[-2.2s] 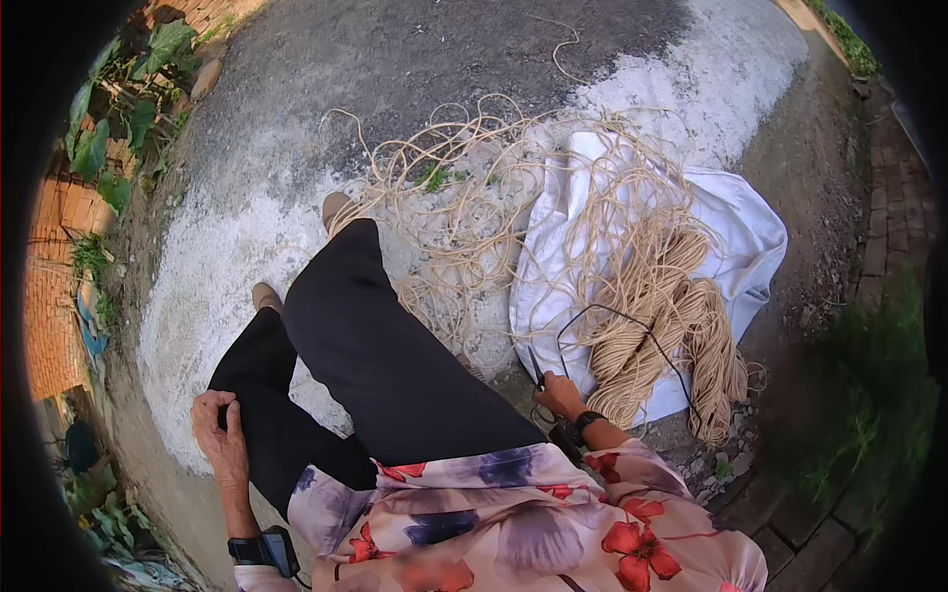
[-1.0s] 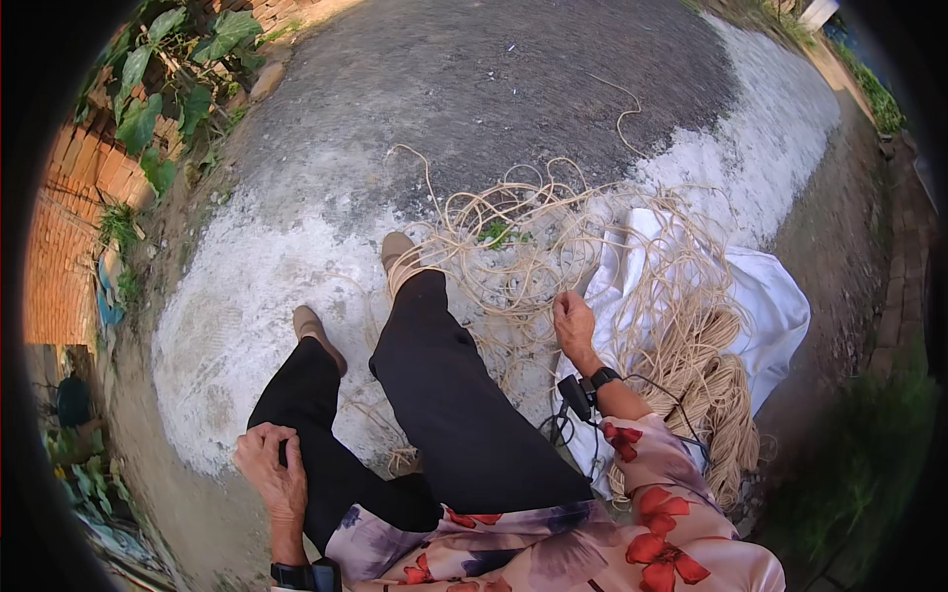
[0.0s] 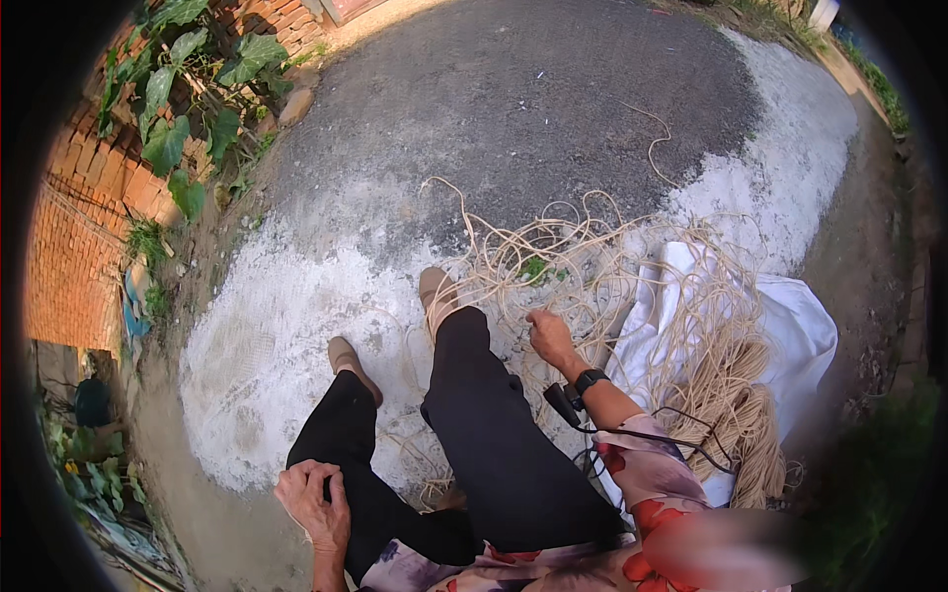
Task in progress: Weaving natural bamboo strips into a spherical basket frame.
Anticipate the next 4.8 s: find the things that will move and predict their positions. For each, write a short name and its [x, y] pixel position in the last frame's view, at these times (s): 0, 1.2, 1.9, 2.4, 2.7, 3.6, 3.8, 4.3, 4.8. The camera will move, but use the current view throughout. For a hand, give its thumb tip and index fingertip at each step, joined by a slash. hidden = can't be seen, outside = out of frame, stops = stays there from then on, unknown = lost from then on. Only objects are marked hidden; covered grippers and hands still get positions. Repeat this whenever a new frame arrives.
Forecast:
round open basket frame: [545, 284] [359, 318] [410, 487] [417, 492] [418, 485] [414, 490] [416, 488] [425, 497] [424, 487]
long beige weaving strands: [504, 255] [399, 246] [418, 393] [424, 405] [422, 394] [426, 388] [426, 395] [423, 402] [439, 357]
left hand: [336, 477]/[334, 474] [299, 525]/[294, 524] [387, 507]/[386, 496] [396, 506]/[405, 496] [358, 500]/[375, 486] [401, 494]/[407, 483] [405, 486]/[405, 485] [379, 514]/[382, 511] [327, 501]/[343, 484]
right hand: [532, 329]/[526, 319] [569, 414]/[594, 387] [398, 509]/[404, 495] [374, 484]/[405, 472] [402, 475]/[433, 473] [415, 463]/[454, 451] [423, 477]/[454, 465] [449, 455]/[477, 437] [450, 403]/[480, 410]

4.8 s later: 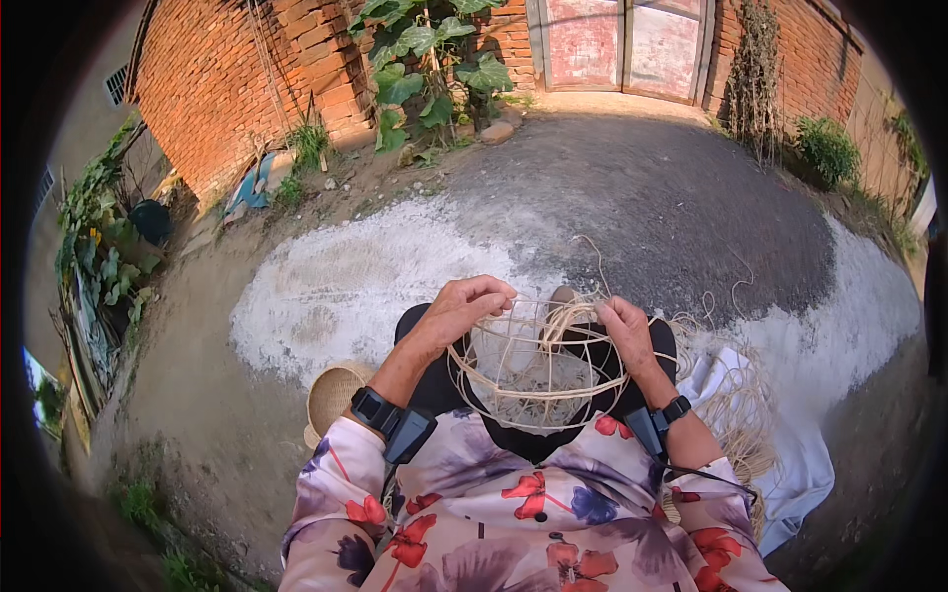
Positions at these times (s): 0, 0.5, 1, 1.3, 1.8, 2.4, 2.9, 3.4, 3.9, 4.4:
long beige weaving strands: [567, 317] [565, 323] [567, 321] [564, 319] [561, 316] [557, 316] [548, 319] [540, 320] [532, 313] [545, 317]
left hand: [508, 302]/[515, 308] [420, 335]/[426, 334] [463, 344]/[466, 338] [508, 344]/[510, 336] [541, 397]/[526, 388] [518, 394]/[509, 382] [534, 383]/[516, 380] [514, 355]/[511, 350] [544, 384]/[520, 379] [516, 360]/[513, 346]
right hand: [598, 306]/[607, 326] [605, 316]/[618, 335] [606, 311]/[613, 330] [606, 295]/[610, 317] [601, 292]/[607, 315] [592, 298]/[599, 320] [572, 301]/[577, 315] [551, 299]/[552, 317] [548, 305]/[557, 326] [582, 299]/[582, 321]

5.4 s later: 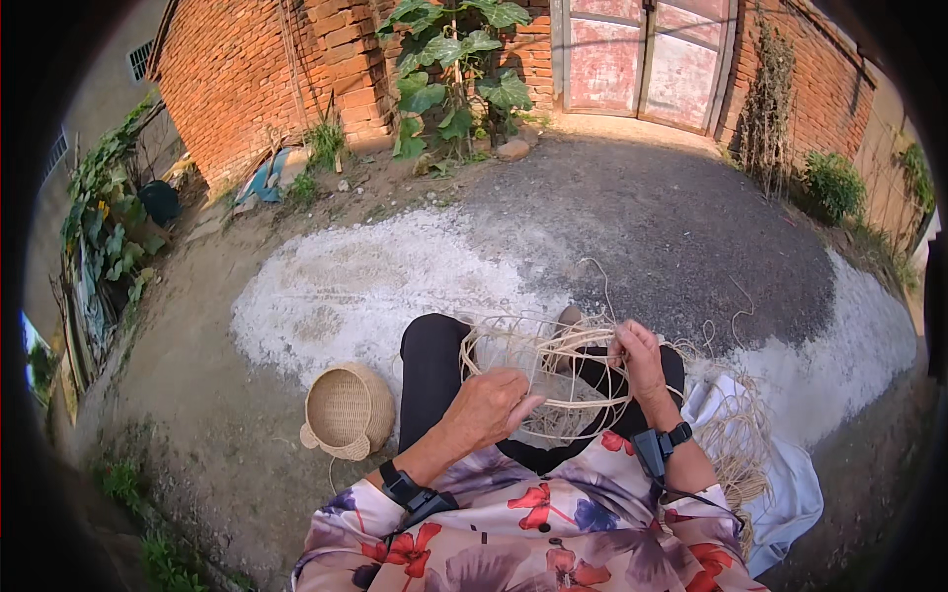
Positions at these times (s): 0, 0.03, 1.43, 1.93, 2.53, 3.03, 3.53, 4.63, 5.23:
long beige weaving strands: [575, 340] [575, 340] [564, 324] [562, 327] [562, 324] [561, 329] [559, 327] [585, 311] [574, 307]
left hand: [524, 396]/[523, 388] [524, 399]/[523, 392] [548, 365]/[541, 368] [526, 381]/[531, 375] [540, 366]/[534, 370] [533, 363]/[525, 372] [527, 371]/[534, 368] [505, 359]/[499, 351] [551, 400]/[532, 390]
right hand: [622, 327]/[620, 347] [622, 328]/[620, 347] [569, 366]/[572, 361] [545, 369]/[556, 370] [555, 367]/[553, 361] [540, 361]/[533, 346] [540, 354]/[534, 352] [618, 290]/[612, 313] [599, 290]/[591, 312]

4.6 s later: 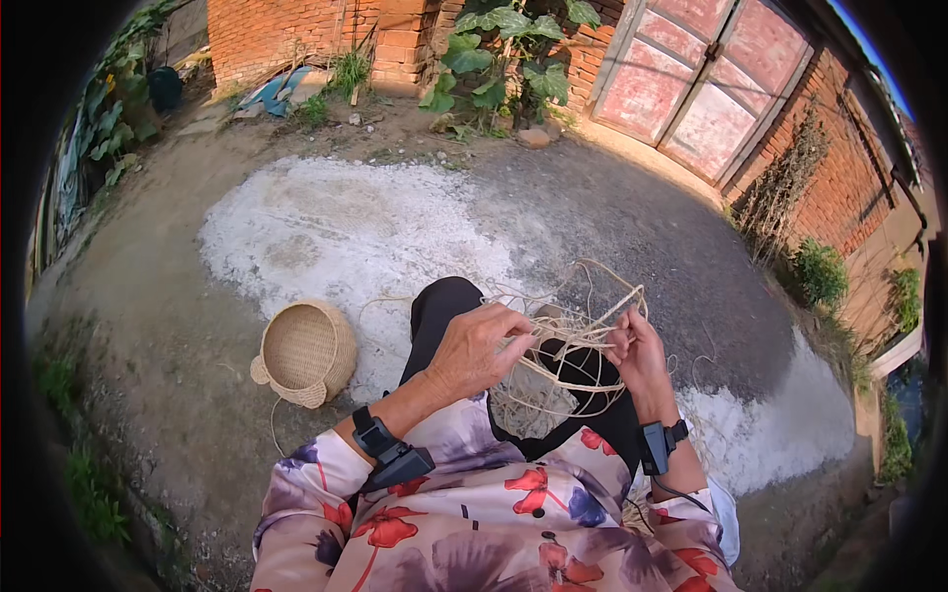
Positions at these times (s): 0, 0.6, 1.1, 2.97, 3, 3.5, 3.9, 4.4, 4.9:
round open basket frame: [551, 367] [555, 361] [559, 357] [548, 362] [548, 362] [555, 362] [551, 362] [559, 362] [578, 365]
long beige weaving strands: [600, 315] [596, 309] [588, 292] [567, 320] [566, 321] [575, 319] [566, 316] [578, 293] [660, 279]
left hand: [528, 342]/[523, 332] [551, 392]/[535, 378] [567, 385]/[561, 373] [530, 378]/[518, 368] [530, 380]/[517, 370] [548, 377]/[541, 368] [547, 401]/[551, 386] [522, 305]/[521, 304] [579, 335]/[583, 314]
right hand: [636, 305]/[625, 325] [623, 299]/[611, 318] [602, 290]/[587, 309] [593, 315]/[585, 330] [592, 316]/[584, 331] [593, 316]/[584, 332] [589, 315]/[580, 328] [613, 311]/[594, 327] [694, 276]/[681, 293]

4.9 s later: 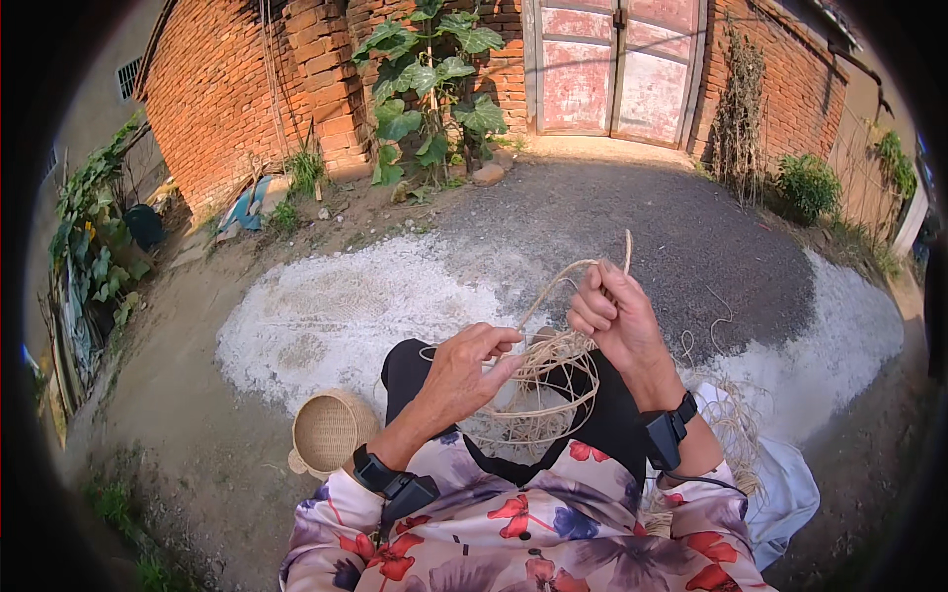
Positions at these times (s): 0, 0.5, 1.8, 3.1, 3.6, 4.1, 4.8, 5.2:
long beige weaving strands: [570, 281] [701, 332] [668, 334] [574, 308] [474, 298] [541, 293] [555, 342] [510, 325]
left hand: [518, 360]/[516, 339] [563, 373]/[556, 378] [610, 351]/[606, 374] [530, 238]/[565, 248] [442, 231]/[459, 243] [533, 261]/[552, 276] [488, 255]/[506, 278] [426, 221]/[441, 234]
right hand: [607, 263]/[596, 286] [816, 262]/[809, 273] [748, 297]/[748, 288] [621, 353]/[616, 348] [729, 424]/[730, 422] [553, 332]/[551, 339] [693, 413]/[698, 417] [713, 441]/[717, 445]

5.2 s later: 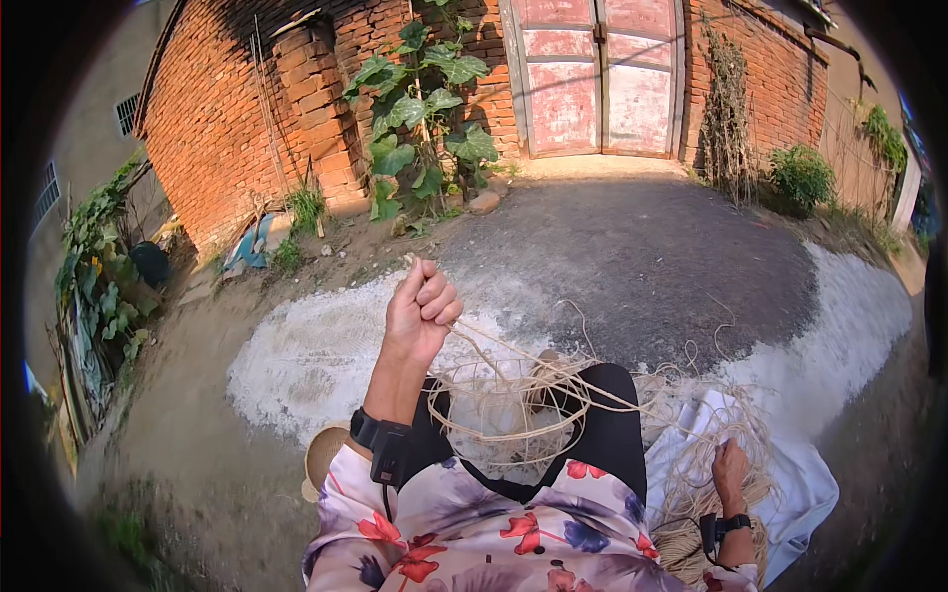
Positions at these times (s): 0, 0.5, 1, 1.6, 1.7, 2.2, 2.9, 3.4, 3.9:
long beige weaving strands: [504, 351] [460, 353] [513, 335] [526, 327] [528, 330] [503, 347] [518, 327] [448, 337] [388, 370]
left hand: [413, 258]/[427, 270] [368, 250]/[379, 258] [485, 254]/[525, 265] [433, 255]/[461, 258] [433, 259]/[460, 262] [458, 256]/[486, 259] [422, 256]/[445, 256] [340, 253]/[360, 249] [299, 286]/[313, 283]
right hand: [720, 447]/[725, 451] [764, 479]/[767, 478] [525, 354]/[533, 346] [739, 403]/[741, 411] [765, 415]/[767, 421] [675, 386]/[677, 377] [752, 408]/[750, 415] [809, 476]/[808, 485] [830, 492]/[840, 492]

